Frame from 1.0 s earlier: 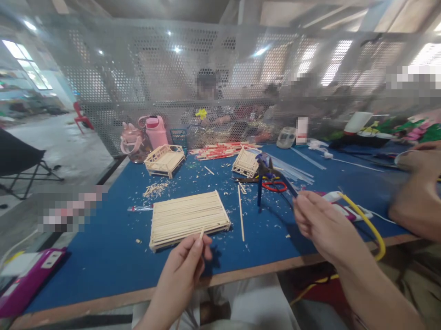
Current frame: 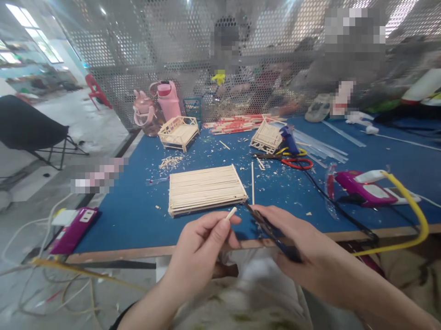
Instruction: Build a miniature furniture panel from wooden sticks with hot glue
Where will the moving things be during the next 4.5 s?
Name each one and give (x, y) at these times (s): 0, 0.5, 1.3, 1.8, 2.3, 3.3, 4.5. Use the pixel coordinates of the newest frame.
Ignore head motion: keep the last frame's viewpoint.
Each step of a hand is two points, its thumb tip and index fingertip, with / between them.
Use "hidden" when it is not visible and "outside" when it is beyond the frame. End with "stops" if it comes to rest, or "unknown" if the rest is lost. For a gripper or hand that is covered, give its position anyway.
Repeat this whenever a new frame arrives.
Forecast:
blue-handled cutting pliers: (271, 233) (264, 235) (277, 256) (282, 187) (291, 192) stops
thin wooden stick: (230, 215) (239, 223) (254, 248) (196, 235) (212, 224) (209, 199) (209, 199)
left hand: (236, 217)/(242, 228) (242, 223)/(238, 256) (257, 242)/(250, 276) (180, 216)/(187, 218) (175, 224)/(180, 221) (171, 206)/(170, 205) (174, 208)/(173, 201)
right hand: (282, 249)/(250, 211) (271, 245)/(248, 216) (276, 287)/(266, 278) (274, 190)/(281, 171) (246, 214)/(241, 223) (247, 195)/(245, 189) (248, 192)/(243, 195)

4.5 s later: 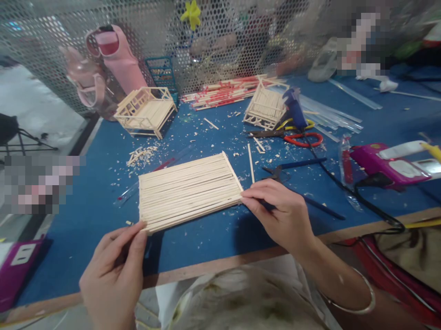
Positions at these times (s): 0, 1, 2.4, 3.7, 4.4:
thin wooden stick: (193, 213) (197, 219) (192, 215) (197, 219) (192, 222)
left hand: (144, 232)/(142, 222) (141, 239)/(137, 239) (139, 235)/(142, 231) (132, 242)/(144, 236) (133, 240)/(142, 232)
right hand: (247, 196)/(239, 201) (244, 204)/(240, 206) (247, 196)/(238, 198) (253, 210)/(239, 198) (248, 211)/(230, 209)

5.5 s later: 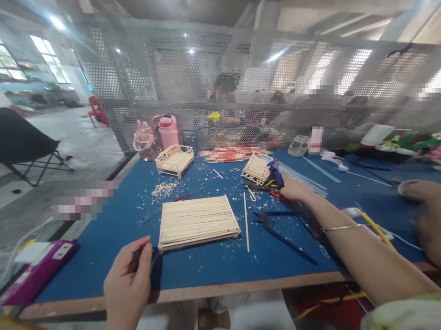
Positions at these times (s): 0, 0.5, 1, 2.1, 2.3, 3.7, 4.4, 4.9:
thin wooden stick: (198, 239) (222, 234) (222, 234) (205, 239) stops
left hand: (148, 245)/(150, 240) (208, 234)/(209, 237) (207, 232)/(210, 239) (168, 244)/(171, 242) (168, 245)/(171, 242) (152, 224)/(154, 218) (147, 235)/(155, 226) (187, 186)/(184, 184)

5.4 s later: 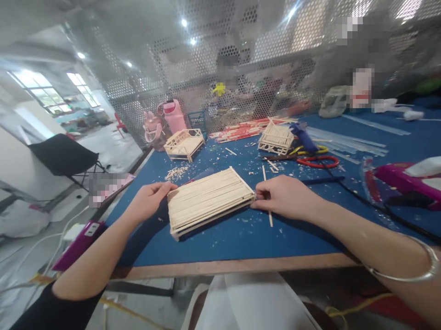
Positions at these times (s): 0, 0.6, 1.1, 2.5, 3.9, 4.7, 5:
wooden stick panel: (209, 200) (207, 196) (208, 197) (220, 205) (218, 199) stops
clear and red plastic wrapper: (196, 178) (144, 241) hidden hidden hidden hidden hidden
left hand: (177, 181)/(178, 190) (121, 264)/(118, 277) (133, 279)/(133, 265) (266, 281)/(267, 238) (193, 182)/(193, 186) (186, 177)/(188, 184) (185, 186)/(186, 187)
right hand: (253, 203)/(266, 206) (258, 181)/(252, 182) (248, 192)/(255, 199) (231, 168)/(221, 169) (239, 171)/(236, 177) (263, 182)/(270, 189) (261, 181)/(267, 189)

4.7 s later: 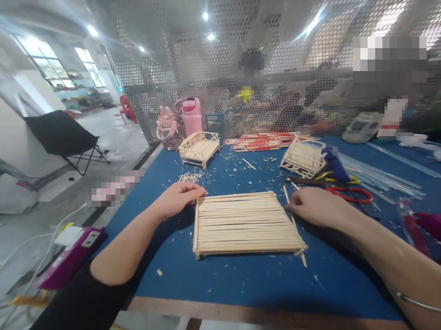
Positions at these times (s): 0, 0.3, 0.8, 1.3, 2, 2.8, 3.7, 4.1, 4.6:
thin wooden stick: (294, 225) (293, 224) (298, 219) (236, 173) (215, 193) (237, 189) (240, 190) (238, 190) (239, 196)
left hand: (209, 191)/(206, 197) (206, 201)/(205, 200) (204, 197)/(205, 200) (199, 183)/(204, 193) (204, 198)/(205, 198) (207, 194)/(203, 200) (208, 195)/(203, 199) (208, 194)/(201, 199) (199, 194)/(202, 201)
right hand: (290, 206)/(299, 216) (288, 205)/(294, 215) (285, 202)/(291, 212) (250, 177)/(251, 184) (229, 193)/(227, 201) (267, 190)/(263, 193) (271, 189)/(262, 192) (269, 189)/(263, 194) (268, 192)/(265, 197)

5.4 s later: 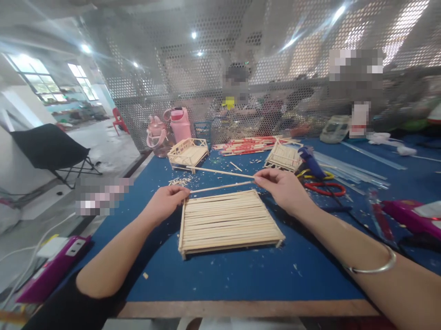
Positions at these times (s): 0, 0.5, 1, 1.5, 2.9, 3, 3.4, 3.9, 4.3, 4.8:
blue-handled cutting pliers: hidden hidden hidden hidden (345, 202) (368, 207) (431, 327) (319, 309) (319, 312) outside
thin wooden stick: (226, 173) (219, 198) (222, 196) (221, 195) (273, 314) (294, 328) outside outside outside outside
left hand: (194, 192)/(191, 197) (193, 204)/(188, 205) (191, 202)/(190, 203) (190, 199)/(190, 202) (282, 321)/outside outside outside outside outside outside
right hand: (254, 178)/(252, 181) (248, 194)/(249, 198) (254, 189)/(246, 190) (256, 191)/(255, 195) (366, 231)/(386, 257) outside unknown

